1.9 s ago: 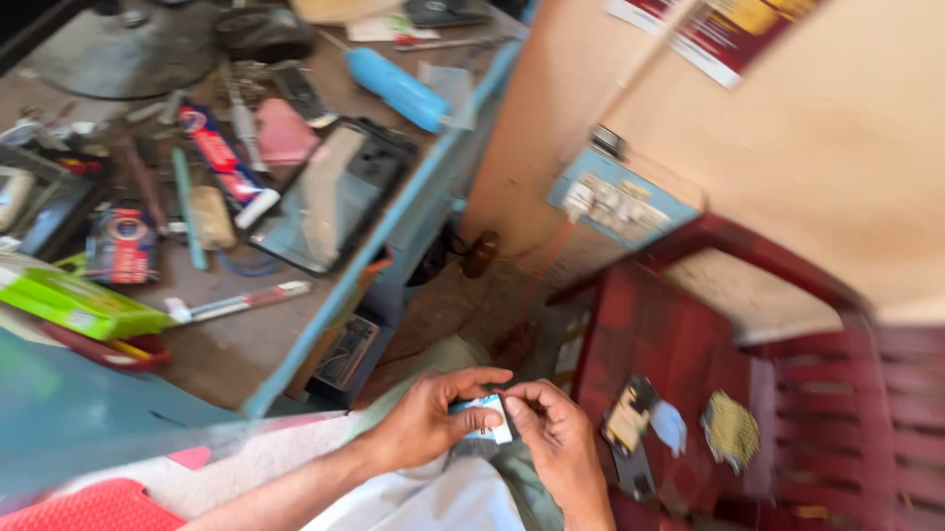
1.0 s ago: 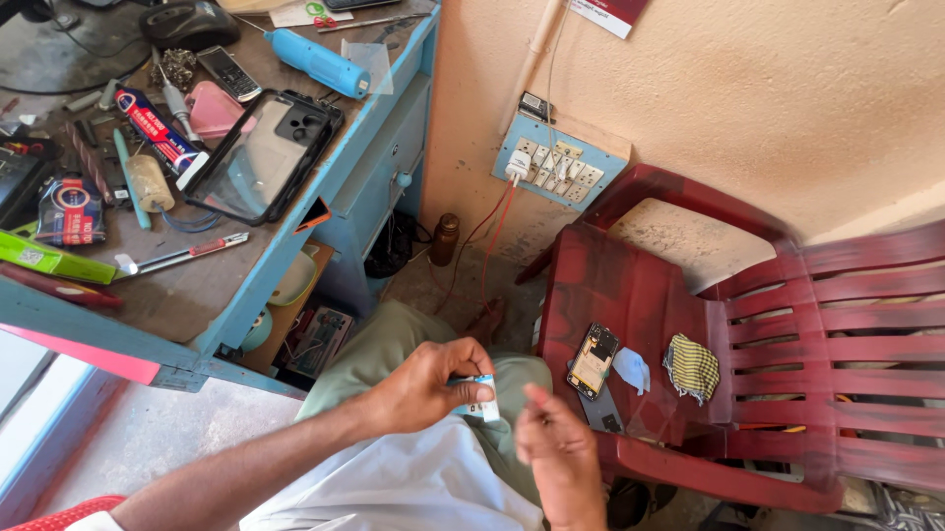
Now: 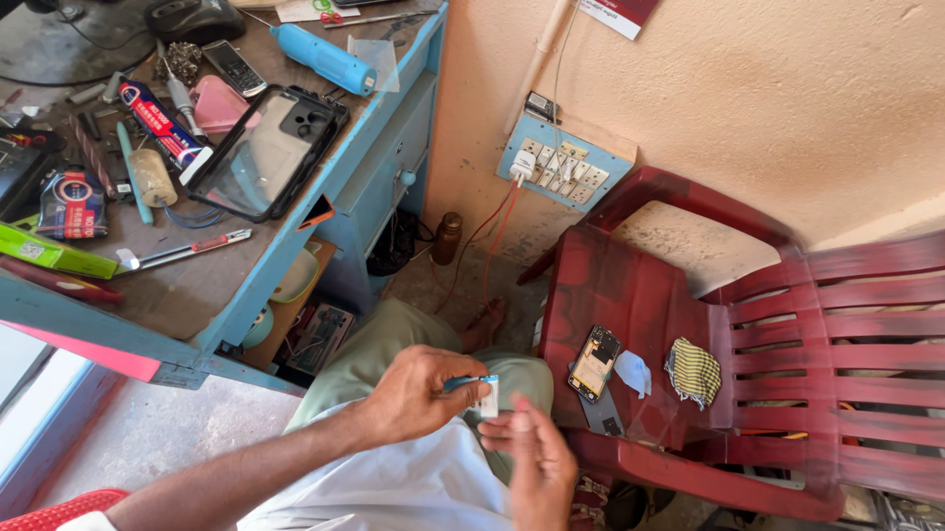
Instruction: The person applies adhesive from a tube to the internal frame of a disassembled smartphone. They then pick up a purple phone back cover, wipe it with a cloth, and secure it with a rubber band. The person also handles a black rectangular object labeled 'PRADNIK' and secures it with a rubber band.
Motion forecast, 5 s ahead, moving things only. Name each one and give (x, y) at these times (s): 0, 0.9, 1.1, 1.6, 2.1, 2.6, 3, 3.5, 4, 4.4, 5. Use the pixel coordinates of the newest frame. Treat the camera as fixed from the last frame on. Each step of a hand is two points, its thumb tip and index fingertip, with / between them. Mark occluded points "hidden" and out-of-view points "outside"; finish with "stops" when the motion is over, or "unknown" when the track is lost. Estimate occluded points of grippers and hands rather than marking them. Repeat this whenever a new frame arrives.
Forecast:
blue and white adhesive tube: (477, 389) (475, 390) (471, 389) (444, 341) (468, 387) (452, 375) (460, 379) (455, 375) (450, 371) (459, 377) (466, 398)
left hand: (484, 390)/(480, 377) (485, 394)/(486, 382) (486, 408)/(489, 384) (456, 348)/(462, 361) (470, 401)/(476, 384) (467, 392)/(463, 389) (475, 392)/(480, 394) (449, 405)/(465, 381) (463, 385)/(459, 371) (472, 386)/(480, 397) (478, 417)/(492, 405)
right hand: (522, 419)/(515, 397) (491, 417)/(478, 417) (489, 409)/(478, 417) (518, 454)/(517, 456) (550, 376)/(511, 356) (490, 402)/(481, 409) (506, 426)/(518, 437) (492, 414)/(480, 377) (476, 414)/(486, 410) (488, 411)/(502, 415) (544, 428)/(538, 439)

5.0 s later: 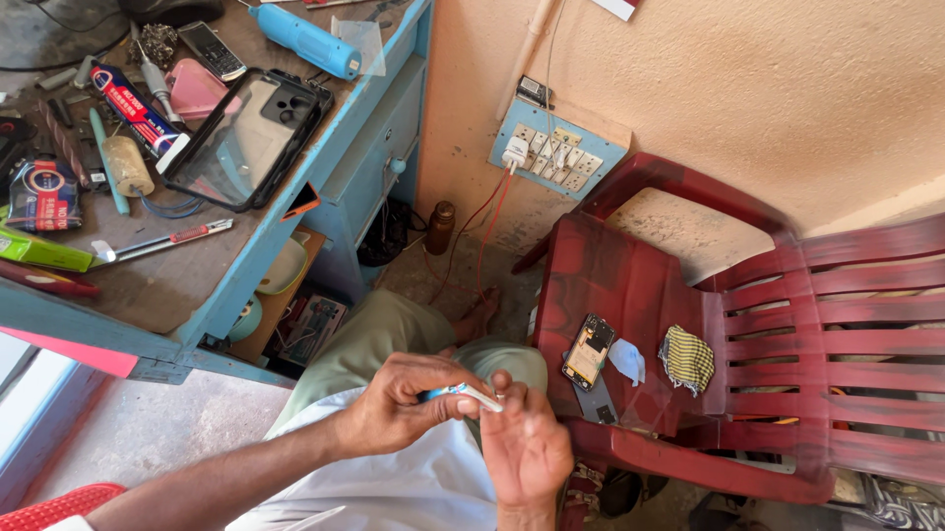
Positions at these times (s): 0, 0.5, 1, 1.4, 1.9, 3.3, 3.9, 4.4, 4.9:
blue and white adhesive tube: (461, 392) (460, 380) (477, 394) (470, 389) (463, 384) (625, 482) outside outside (598, 530)
small white tube cap: hidden hidden hidden hidden hidden (554, 287) (593, 298) stops
left hand: (473, 411)/(487, 400) (469, 393)/(486, 391) (455, 404)/(476, 385) (447, 407)/(465, 370) (458, 394)/(449, 387) (531, 300)/(537, 293) (585, 302)/(588, 295) (593, 357)/(570, 306) (581, 373)/(565, 321)
right hand: (539, 422)/(534, 434) (546, 410)/(538, 421) (522, 402)/(497, 376) (478, 401)/(488, 386) (471, 402)/(483, 382) (638, 504)/(627, 479) outside/(611, 507) (599, 528)/(601, 500) outside/(598, 500)

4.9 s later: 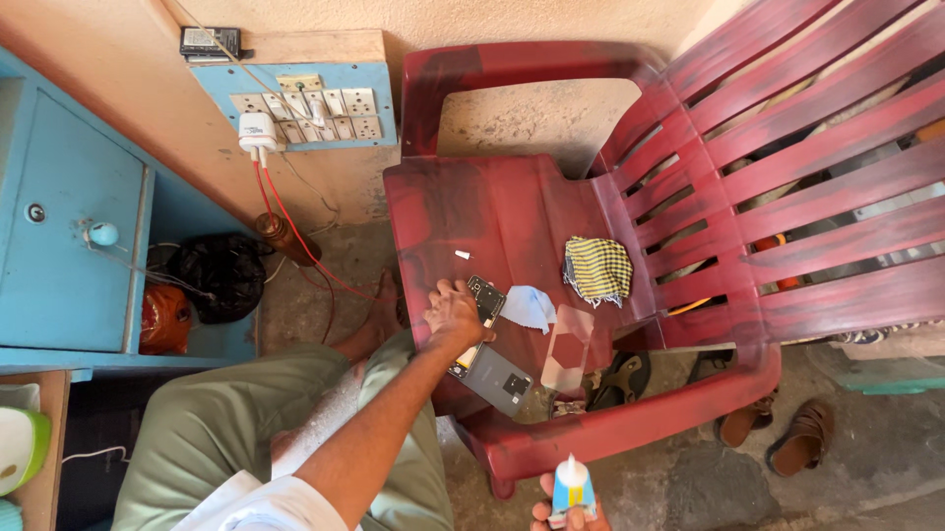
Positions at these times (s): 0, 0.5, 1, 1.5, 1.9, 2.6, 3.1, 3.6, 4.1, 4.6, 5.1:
blue and white adhesive tube: (573, 494) (566, 482) (440, 444) outside outside outside outside outside outside outside outside
disassembled smartphone: (475, 319) (464, 305) (204, 522) outside outside outside outside outside outside outside outside
left hand: (496, 338)/(458, 287) (478, 279)/(481, 276) (266, 412)/(328, 362) (108, 507)/(227, 426) (93, 529)/(222, 437) outside/(229, 436) outside/(225, 440) outside/(222, 443) outside/(224, 441) outside/(221, 443) outside/(221, 444)
right hand: (572, 503)/(566, 458) (571, 495)/(550, 459) (450, 466)/(440, 437) outside/(201, 525) outside outside outside outside outside outside outside

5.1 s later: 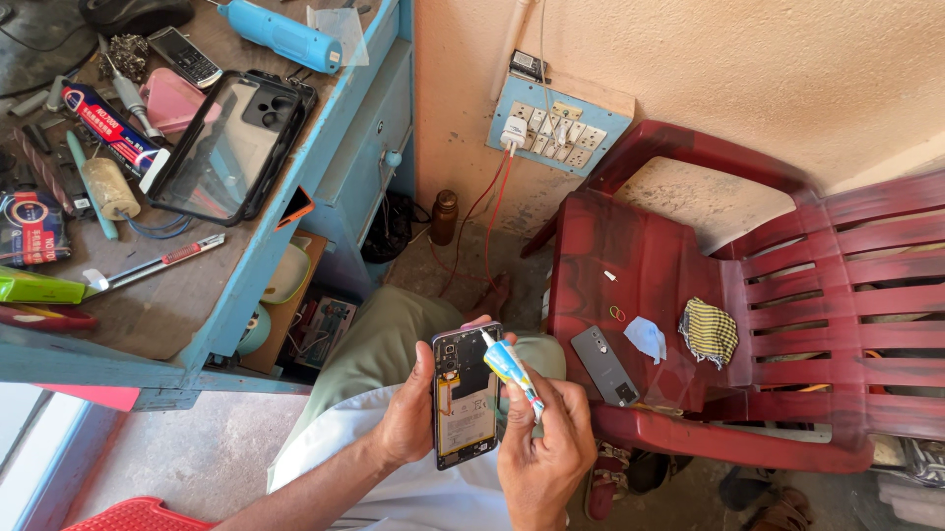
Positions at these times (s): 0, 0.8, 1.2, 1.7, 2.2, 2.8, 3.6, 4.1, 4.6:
blue and white adhesive tube: (509, 369) (522, 367) (525, 366) (530, 365) (527, 374) (521, 390) (518, 418) (520, 439) (520, 457)
disassembled smartphone: (467, 395) (467, 396) (468, 396) (467, 395) (465, 394) (461, 390) (455, 380) stops
left hand: (414, 340)/(486, 319) (413, 342)/(485, 321) (416, 340)/(489, 319) (413, 339)/(487, 320) (410, 339)/(483, 318) (411, 334)/(481, 312) (403, 324)/(473, 300) stops
right hand: (513, 385)/(521, 362) (525, 382)/(531, 360) (531, 381)/(536, 359) (533, 379)/(542, 364) (533, 387)/(540, 370) (529, 402)/(538, 386) (524, 428)/(534, 414) (527, 448)/(535, 434) (524, 465)/(532, 453)

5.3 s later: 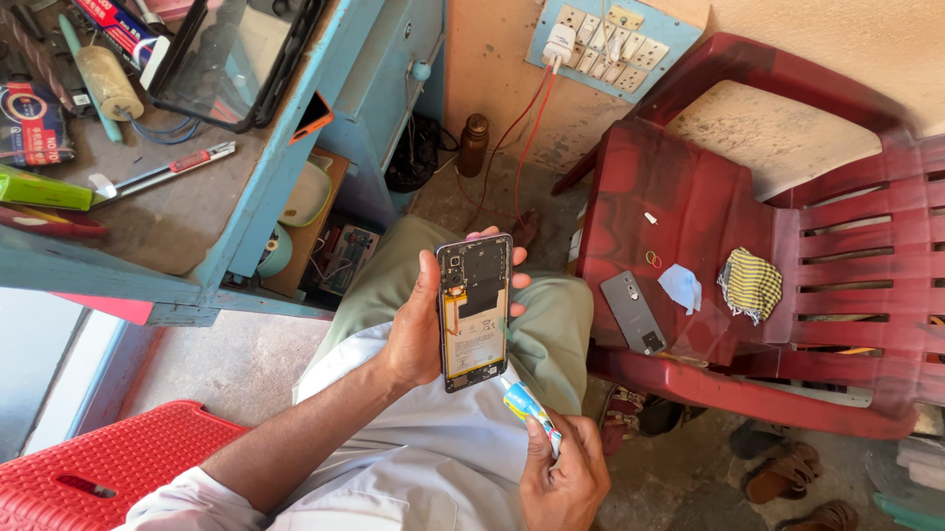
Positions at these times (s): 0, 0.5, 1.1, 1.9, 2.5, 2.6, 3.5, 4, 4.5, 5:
blue and white adhesive tube: (529, 409) (532, 405) (506, 413) (509, 410) (480, 417) (479, 416) (480, 384) (480, 366) (485, 345) (494, 327)
disassembled smartphone: (474, 313) (474, 312) (475, 311) (475, 308) (476, 310) (476, 310) (477, 318) (478, 322) (480, 332) (481, 346)
left hand: (417, 250)/(494, 230) (417, 251)/(496, 229) (419, 249)/(497, 228) (421, 247)/(496, 227) (422, 248)/(497, 229) (422, 249)/(497, 230) (423, 248)/(504, 237) (429, 253)/(506, 243) (433, 262)/(512, 256) (441, 274)/(516, 270)
right hand: (533, 418)/(544, 405) (538, 413)/(548, 403) (514, 423)/(522, 408) (514, 419)/(525, 406) (487, 426)/(494, 410) (488, 426)/(494, 408) (487, 396)/(497, 379) (487, 378)/(498, 361) (493, 359)/(502, 341) (503, 342)/(512, 327)

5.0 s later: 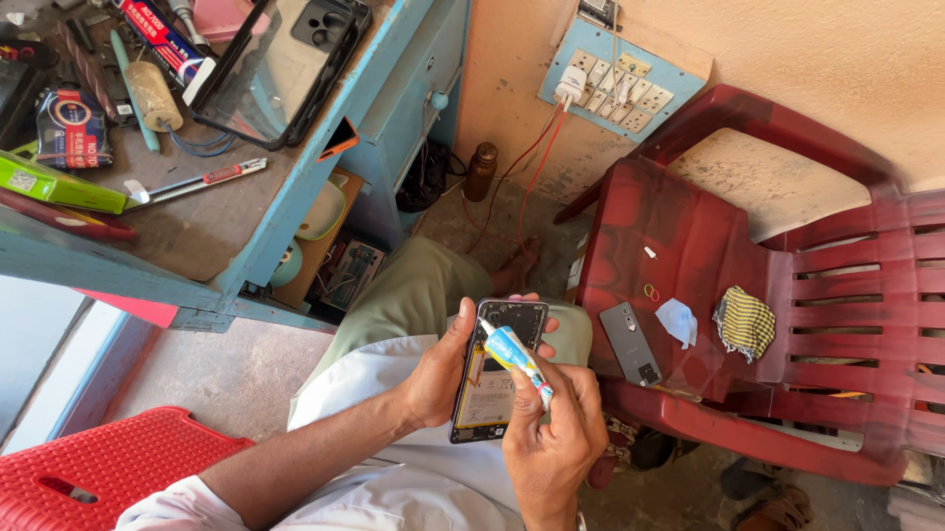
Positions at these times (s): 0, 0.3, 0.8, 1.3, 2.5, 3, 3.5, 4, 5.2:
blue and white adhesive tube: (511, 354) (521, 347) (509, 360) (499, 387) (483, 443) (497, 452) (523, 443) (541, 441) (521, 445)
disassembled smartphone: (496, 372) (495, 375) (494, 375) (494, 363) (484, 340) (483, 337) (482, 336) stops
left hand: (461, 299)/(532, 299) (463, 304)/(533, 308) (460, 302)/(531, 302) (459, 293)/(531, 292) (438, 269)/(508, 264) (432, 266)/(504, 258) (429, 264)/(502, 257) (428, 262)/(500, 256) (421, 259)/(494, 253)
right hand: (519, 369)/(529, 355) (529, 365)/(536, 346) (518, 374)/(528, 359) (505, 401)/(517, 383) (491, 458)/(500, 437) (505, 464)/(516, 446) (531, 456)/(539, 438) (546, 453)/(558, 438) (540, 466)/(545, 438)

